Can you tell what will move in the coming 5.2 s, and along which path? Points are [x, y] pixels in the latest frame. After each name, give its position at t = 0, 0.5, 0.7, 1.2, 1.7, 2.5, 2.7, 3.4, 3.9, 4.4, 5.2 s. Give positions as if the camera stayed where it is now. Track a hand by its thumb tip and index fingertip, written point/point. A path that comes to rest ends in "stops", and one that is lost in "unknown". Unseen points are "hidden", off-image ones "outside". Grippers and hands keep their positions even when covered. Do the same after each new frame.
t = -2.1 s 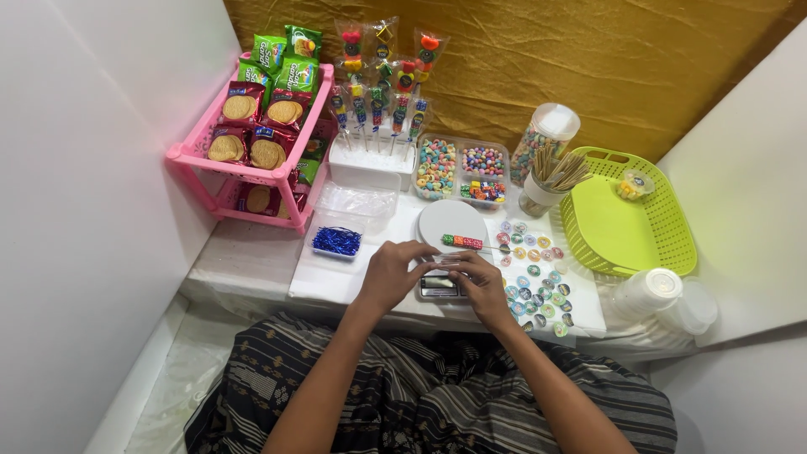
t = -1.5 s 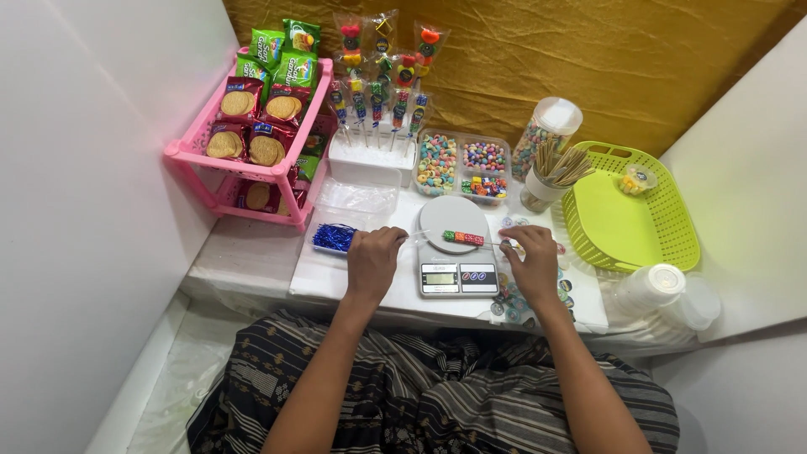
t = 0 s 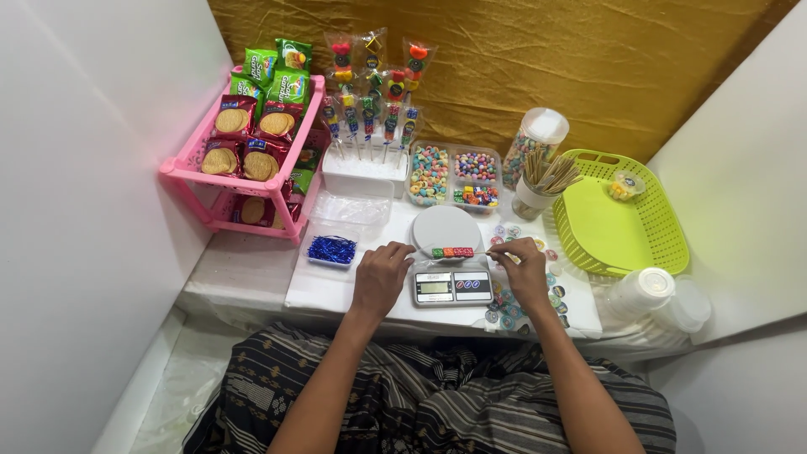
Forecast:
small clear plastic bag: [424, 259] [430, 262] [438, 263] [469, 257] [440, 252] [448, 250] [448, 251] [447, 249] [450, 246] [441, 242] [442, 245]
left hand: [410, 260]/[414, 250] [422, 264]/[427, 255] [428, 266]/[435, 255] [461, 254]/[466, 248] [433, 267]/[425, 238] [416, 257]/[419, 244] [414, 257]/[419, 244] [419, 259]/[422, 241] [442, 273]/[457, 251] [456, 262]/[461, 251] [458, 264]/[462, 262]
right hand: [492, 254]/[489, 252] [483, 258]/[480, 257] [480, 259]/[478, 259] [489, 256]/[488, 252] [489, 258]/[490, 251] [492, 261]/[491, 254] [492, 261]/[493, 255] [496, 259]/[497, 252] [459, 271]/[455, 258] [462, 261]/[463, 264] [466, 252]/[461, 242]

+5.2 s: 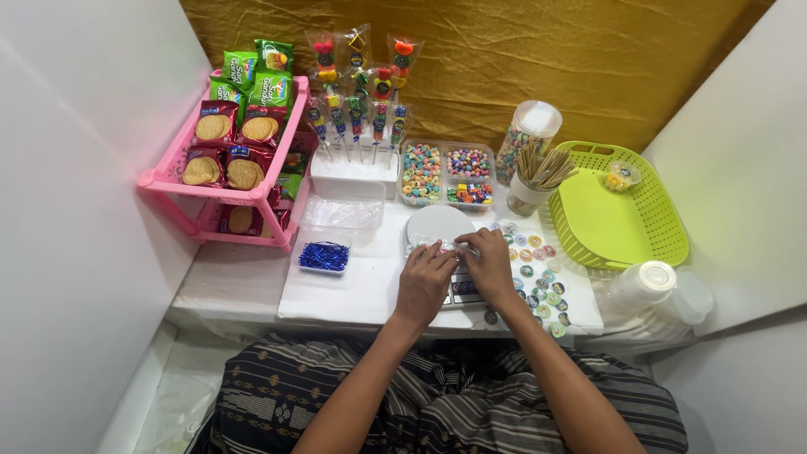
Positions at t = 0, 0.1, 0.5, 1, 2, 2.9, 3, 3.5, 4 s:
right hand: [461, 252]/[456, 242] [461, 252]/[456, 245] [467, 258]/[460, 252] [464, 251]/[464, 242] [464, 273]/[460, 259] [465, 260]/[458, 254] [466, 261]/[458, 256] [466, 259]/[462, 266] [460, 267]/[462, 269]

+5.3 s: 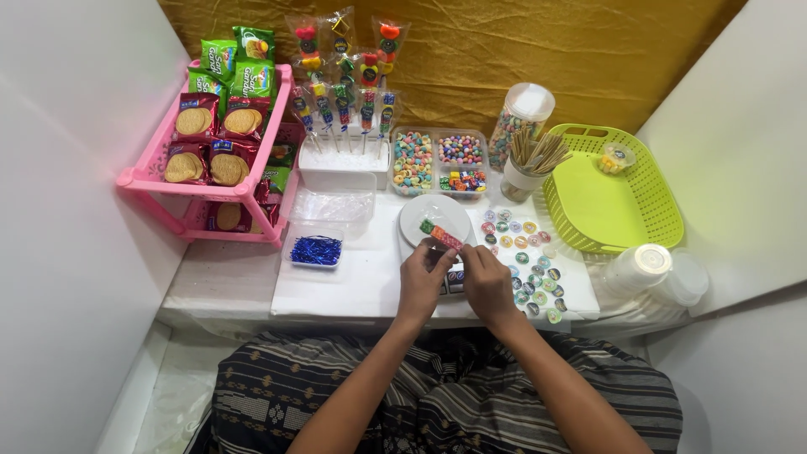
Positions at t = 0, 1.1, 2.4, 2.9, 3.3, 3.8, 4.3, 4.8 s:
left hand: [457, 248]/[450, 246] [448, 252]/[446, 251] [460, 259]/[459, 253] [429, 245]/[429, 228] [309, 241]/[313, 232] stops
right hand: [464, 249]/[462, 253] [453, 254]/[447, 256] [448, 267]/[444, 284] [452, 265]/[444, 273] [458, 261]/[449, 268] stops

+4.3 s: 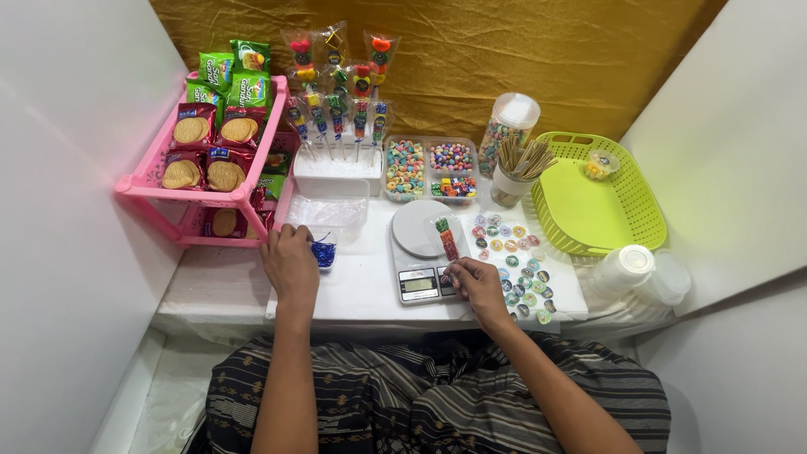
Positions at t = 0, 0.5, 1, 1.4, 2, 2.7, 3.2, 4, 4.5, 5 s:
skewer with green, orange and red beads: [448, 240] [447, 241] [448, 242] [434, 253] [427, 261] [427, 254] [430, 252] [415, 292] [404, 322] [423, 270]
small clear plastic bag: [446, 237] [446, 239] [446, 239] [433, 251] [425, 260] [426, 252] [429, 250] [412, 293] [399, 326] [421, 270]
blue metallic twist tie: [323, 238] [324, 239] [320, 228] hidden hidden hidden hidden hidden [430, 308] [448, 277]
left hand: [307, 244]/[309, 244] [310, 242]/[311, 244] [317, 238]/[318, 236] [423, 266]/[428, 264] [433, 282]/[440, 278] [434, 277]/[441, 272] [443, 278]/[441, 280] [432, 270]/[430, 276] [428, 298]/[424, 301] [445, 284]/[437, 266]
right hand: [453, 266]/[443, 273] [453, 267]/[443, 274] [452, 267]/[444, 275] [444, 272]/[437, 284] [441, 278]/[443, 266] [445, 272]/[448, 266] [452, 269]/[452, 272] [440, 282]/[437, 283] [439, 300]/[442, 319] [454, 276]/[449, 284]

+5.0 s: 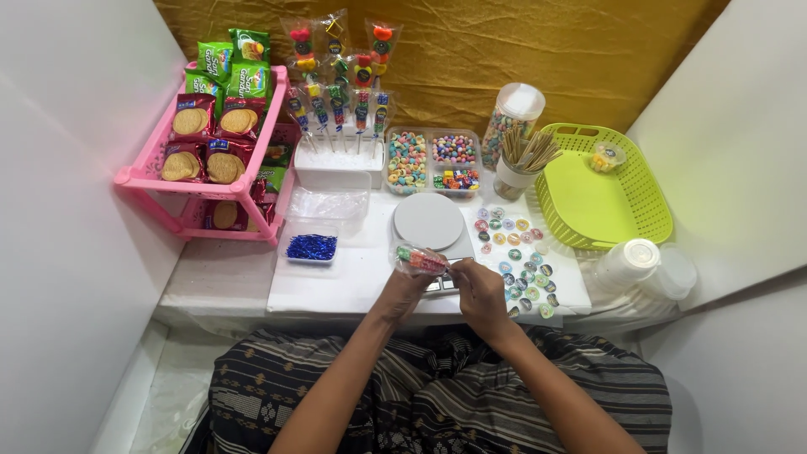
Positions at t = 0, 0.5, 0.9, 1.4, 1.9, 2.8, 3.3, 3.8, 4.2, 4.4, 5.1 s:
skewer with green, orange and red beads: [422, 261] [430, 247] [431, 245] [424, 249] [427, 249] [427, 252] [429, 247] [426, 245] [418, 249] [421, 248] [417, 333]
small clear plastic bag: [420, 261] [427, 245] [428, 242] [421, 244] [424, 244] [426, 250] [428, 244] [424, 242] [417, 247] [420, 246] [412, 335]
blue metallic twist tie: [448, 267] [452, 264] [451, 261] [447, 263] [449, 264] [451, 268] [451, 265] [444, 266] [439, 267] [438, 275] [438, 310]
left hand: [444, 275]/[437, 257] [445, 268]/[448, 262] [445, 268]/[447, 267] [437, 257]/[435, 252] [434, 263]/[430, 244] [447, 270]/[449, 274] [445, 267]/[447, 280] [440, 269]/[445, 281] [434, 270]/[444, 281] [438, 265]/[442, 272] [441, 308]/[434, 308]
right hand: [454, 267]/[448, 275] [456, 262]/[451, 270] [458, 261]/[452, 270] [450, 268]/[449, 271] [446, 267]/[450, 267] [454, 263]/[451, 269] [454, 262]/[452, 266] [449, 263]/[446, 275] [443, 270]/[440, 279] [450, 267]/[445, 275] [449, 304]/[440, 314]

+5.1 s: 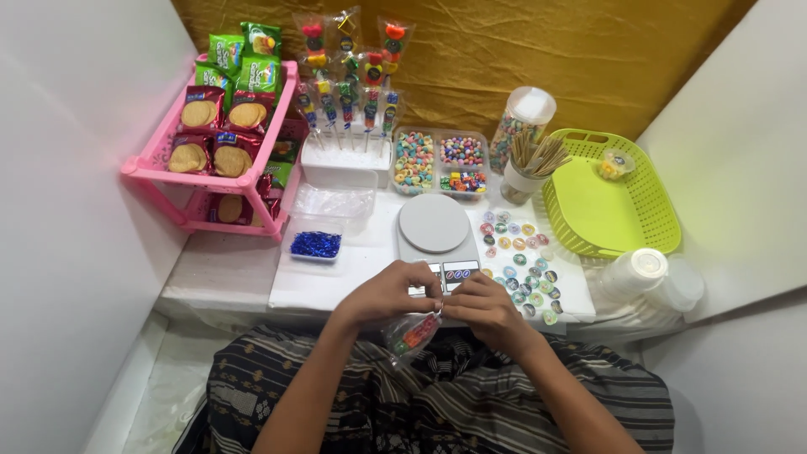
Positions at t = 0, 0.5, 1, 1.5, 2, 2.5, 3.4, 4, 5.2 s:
skewer with green, orange and red beads: [417, 334] [416, 312] [438, 270] [427, 257] [424, 256] [402, 249] [412, 241] [449, 263] [424, 260]
small clear plastic bag: [412, 337] [412, 313] [435, 272] [425, 252] [424, 251] [400, 246] [411, 239] [448, 258] [424, 257]
blue metallic twist tie: [439, 311] [450, 301] [470, 275] [451, 270] [438, 282] [418, 270] [426, 266] hidden hidden
left hand: [442, 309]/[435, 310] [450, 292]/[449, 300] [461, 285]/[458, 273] [440, 264]/[435, 255] [427, 250]/[424, 231] [397, 236]/[397, 221] [422, 248]/[417, 231] [444, 285]/[445, 259] [428, 268]/[425, 262]
right hand: [450, 306]/[441, 316] [461, 296]/[447, 307] [482, 270]/[466, 278] [444, 275]/[452, 272] [444, 278]/[434, 290] [435, 290]/[426, 303] [441, 287]/[430, 300] [447, 271]/[451, 275] [518, 262]/[517, 257]

